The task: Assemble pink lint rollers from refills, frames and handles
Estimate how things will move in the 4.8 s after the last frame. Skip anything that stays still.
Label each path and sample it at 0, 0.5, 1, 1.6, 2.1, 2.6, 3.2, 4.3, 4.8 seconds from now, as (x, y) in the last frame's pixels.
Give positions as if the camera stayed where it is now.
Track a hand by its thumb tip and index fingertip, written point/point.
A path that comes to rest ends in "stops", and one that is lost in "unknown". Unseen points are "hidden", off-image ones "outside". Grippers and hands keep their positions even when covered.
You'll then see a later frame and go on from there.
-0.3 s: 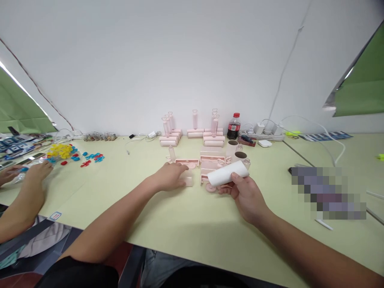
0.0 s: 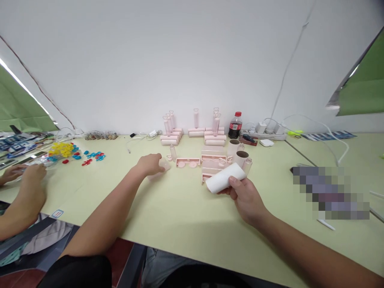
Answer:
white lint refill roll: (225, 178) (221, 184) (218, 189) (215, 196) (217, 196) (218, 196) (218, 197) (210, 188) (214, 175)
pink round end cap: (181, 165) hidden hidden (203, 177) (207, 178) (211, 177) (213, 177) (226, 182) (231, 178)
pink round end cap: (193, 165) (193, 165) (193, 165) (193, 165) (193, 165) (193, 165) (193, 165) (188, 177) (194, 180)
left hand: (164, 170)/(161, 161) (186, 176)/(186, 174) (190, 182)/(190, 180) (204, 173)/(202, 170) (208, 180)/(213, 177) (208, 186)/(211, 168) (188, 173)/(194, 169) (188, 179)/(185, 178) (197, 183)/(197, 178)
right hand: (228, 175)/(223, 177) (222, 179)/(220, 181) (213, 185)/(211, 182) (209, 193)/(205, 184) (210, 193)/(205, 185) (211, 190)/(207, 184) (216, 186)/(212, 175) (220, 177)/(228, 186) (226, 172)/(229, 181)

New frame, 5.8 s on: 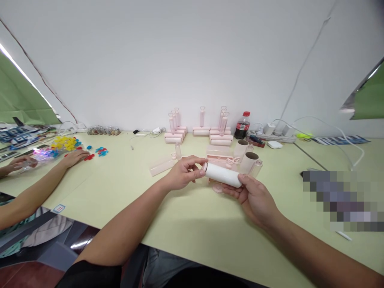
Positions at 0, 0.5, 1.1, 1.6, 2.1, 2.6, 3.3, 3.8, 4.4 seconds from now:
white lint refill roll: (224, 175) (223, 172) (232, 187) (232, 179) (226, 185) (226, 192) (228, 202) (227, 202) (225, 198)
pink roller frame: (193, 158) (193, 158) (197, 160) (196, 172) (204, 179) (216, 175) (215, 189) (218, 190) (222, 187)
pink round end cap: (241, 181) (242, 176) (243, 193) (249, 177) (239, 173) (236, 183) (229, 201) (227, 201) hidden
pink round end cap: (203, 169) (205, 167) (216, 178) (213, 181) (211, 196) hidden hidden hidden hidden
left hand: (206, 173)/(210, 163) (206, 170)/(210, 165) (193, 168)/(197, 162) (188, 178)/(187, 177) (210, 165)/(206, 171) (222, 175)/(220, 172) (229, 207)/(221, 192) (222, 200)/(220, 192) (228, 199)/(232, 182)
right hand: (236, 173)/(232, 175) (240, 171)/(232, 171) (246, 192)/(229, 174) (249, 172)/(225, 170) (236, 171)/(209, 182) (234, 175)/(212, 176) (224, 191)/(215, 195) (224, 188)/(217, 193) (230, 181)/(214, 190)

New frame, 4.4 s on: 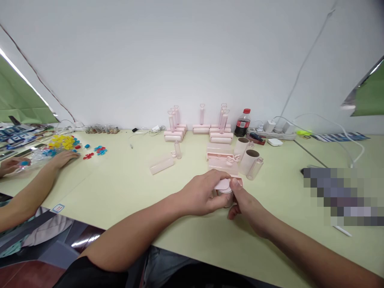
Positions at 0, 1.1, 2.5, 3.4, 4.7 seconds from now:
white lint refill roll: (226, 196) (239, 189) (237, 188) (249, 195) (272, 178)
pink roller frame: (223, 185) (227, 188) (227, 187) (232, 195) (257, 189)
clear pink handle: (178, 150) (178, 148) (209, 186) (218, 187) (233, 189)
left hand: (229, 197)/(233, 180) (180, 149)/(179, 146) (217, 192)/(223, 183) (221, 186)/(213, 177) (175, 158)/(179, 156)
right hand: (231, 179)/(215, 188) (228, 184)/(225, 180) (227, 182)/(224, 181) (253, 181)/(218, 184) (228, 189)/(225, 185)

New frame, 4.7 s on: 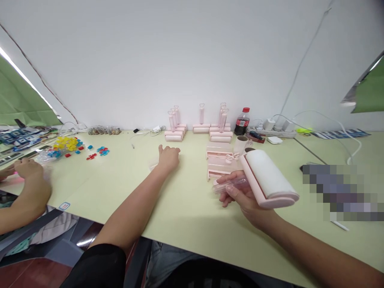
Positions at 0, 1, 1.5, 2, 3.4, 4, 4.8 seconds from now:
white lint refill roll: (269, 174) (297, 193) (304, 198) (315, 197) (208, 171) (210, 169) (211, 167)
translucent roller cover: (154, 166) (154, 166) (154, 166) (154, 166) (185, 150) (204, 157) (208, 161)
pink roller frame: (255, 186) (276, 194) (283, 200) (290, 200) (213, 181) (215, 177) (215, 176)
clear pink handle: (231, 186) (242, 186) (246, 193) (253, 193) (229, 203) stops
pink handle plug with loop: (178, 154) (215, 183) (219, 191) (225, 191) (244, 226) stops
left hand: (176, 157)/(180, 156) (216, 183)/(216, 182) (225, 190)/(213, 200) (228, 188)/(220, 200) (182, 150)/(177, 143) (200, 165)/(200, 156) (203, 166)/(203, 161)
right hand: (227, 186)/(224, 183) (241, 186)/(234, 180) (236, 192)/(225, 189) (237, 189)/(230, 189) (219, 196)/(222, 199) (219, 192)/(217, 191) (218, 188)/(218, 193)

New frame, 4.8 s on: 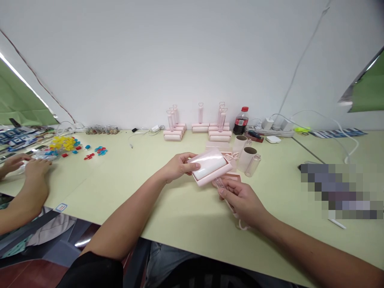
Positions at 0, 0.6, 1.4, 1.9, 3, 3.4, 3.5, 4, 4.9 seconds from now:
white lint refill roll: (210, 166) (214, 166) (234, 143) (196, 134) (199, 133) stops
translucent roller cover: (207, 161) (212, 164) (233, 145) (196, 135) (199, 135) stops
pink roller frame: (214, 175) (217, 174) (232, 141) (196, 132) (199, 132) stops
clear pink handle: (229, 201) (230, 202) (218, 143) (193, 120) (199, 119) stops
pink handle plug with loop: (244, 225) (245, 225) (212, 142) (194, 108) (199, 108) stops
white lint refill roll: (247, 158) (247, 158) (247, 158) (247, 158) (247, 158) (245, 159) (245, 159) (249, 144) (202, 178)
left hand: (201, 165)/(201, 160) (208, 171)/(210, 169) (221, 149)/(220, 142) (196, 117)/(194, 115) (243, 149)/(246, 145) (241, 155)/(245, 155) (241, 156)/(245, 155) (245, 139)/(245, 140) (212, 176)/(206, 156)
right hand: (217, 188)/(216, 192) (216, 186)/(217, 191) (231, 189)/(215, 185) (218, 199)/(209, 193) (214, 199)/(211, 197) (215, 196)/(213, 197) (216, 196)/(214, 197) (216, 195)/(214, 197) (232, 191)/(234, 197)

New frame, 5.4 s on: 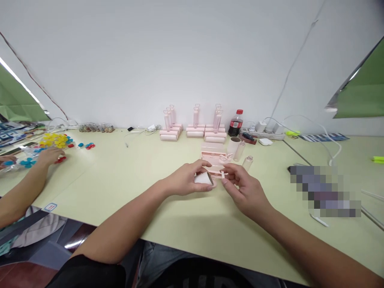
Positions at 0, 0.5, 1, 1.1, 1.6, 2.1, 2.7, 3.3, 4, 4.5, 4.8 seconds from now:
white lint refill roll: (203, 179) (208, 181) (209, 182) (209, 181) (207, 176) (200, 174) (193, 161) (203, 163) (215, 171) (219, 178) (208, 178)
pink round end cap: (223, 174) (216, 179) (217, 178) (217, 178) (214, 170) (205, 161) (182, 157) (189, 162) (200, 169) (205, 190) (203, 197)
pink round end cap: (211, 181) (211, 181) (211, 181) (211, 181) (211, 181) (211, 181) (211, 186) (227, 173) (231, 172) (234, 169) (213, 161)
left hand: (213, 190)/(213, 169) (219, 195)/(216, 169) (221, 195)/(218, 167) (221, 194)/(218, 166) (217, 183)/(211, 157) (210, 172)/(203, 150) (182, 145)/(185, 157) (193, 151)/(191, 160) (205, 159)/(201, 168) (216, 187)/(214, 174) (216, 193)/(212, 157)
right hand: (223, 179)/(222, 174) (219, 185)/(223, 191) (219, 185)/(222, 189) (219, 186)/(222, 187) (220, 187)/(219, 170) (222, 186)/(219, 168) (212, 196)/(209, 194) (223, 177)/(234, 182) (227, 174)/(235, 181) (228, 178)/(231, 170) (224, 176)/(220, 168)

